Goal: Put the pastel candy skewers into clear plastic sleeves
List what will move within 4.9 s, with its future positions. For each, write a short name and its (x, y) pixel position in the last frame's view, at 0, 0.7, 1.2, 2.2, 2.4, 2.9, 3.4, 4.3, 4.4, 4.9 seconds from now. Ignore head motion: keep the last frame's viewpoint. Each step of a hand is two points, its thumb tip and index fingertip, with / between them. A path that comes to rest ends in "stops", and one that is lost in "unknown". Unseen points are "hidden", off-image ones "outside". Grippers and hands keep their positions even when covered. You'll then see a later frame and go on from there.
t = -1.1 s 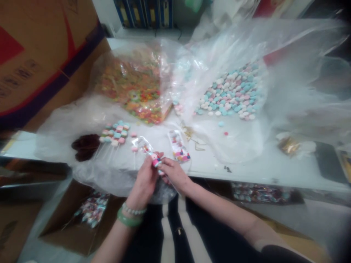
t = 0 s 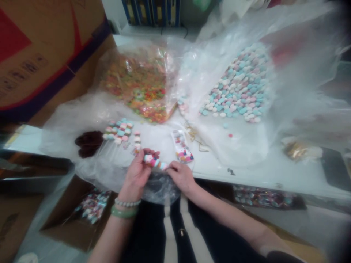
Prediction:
pastel candy skewer: (159, 164) (155, 164) (151, 162) (150, 161) (151, 161) (146, 158) (147, 158) (148, 157) (149, 157) (150, 154)
left hand: (144, 148)/(147, 151) (144, 148)/(147, 152) (143, 148)/(148, 150) (143, 147)/(144, 149) (141, 148)/(143, 149) (141, 146)/(143, 149) (147, 148)/(146, 150) (140, 142)/(144, 144) (141, 143)/(147, 144) (150, 148)/(150, 150)
right hand: (167, 170)/(166, 173) (163, 174)/(165, 173) (159, 173)/(156, 172) (160, 173)/(159, 175) (160, 172)/(160, 171) (154, 171)/(154, 171) (157, 170)/(157, 172) (159, 172)/(157, 173) (159, 171)/(157, 172) (161, 168)/(162, 170)

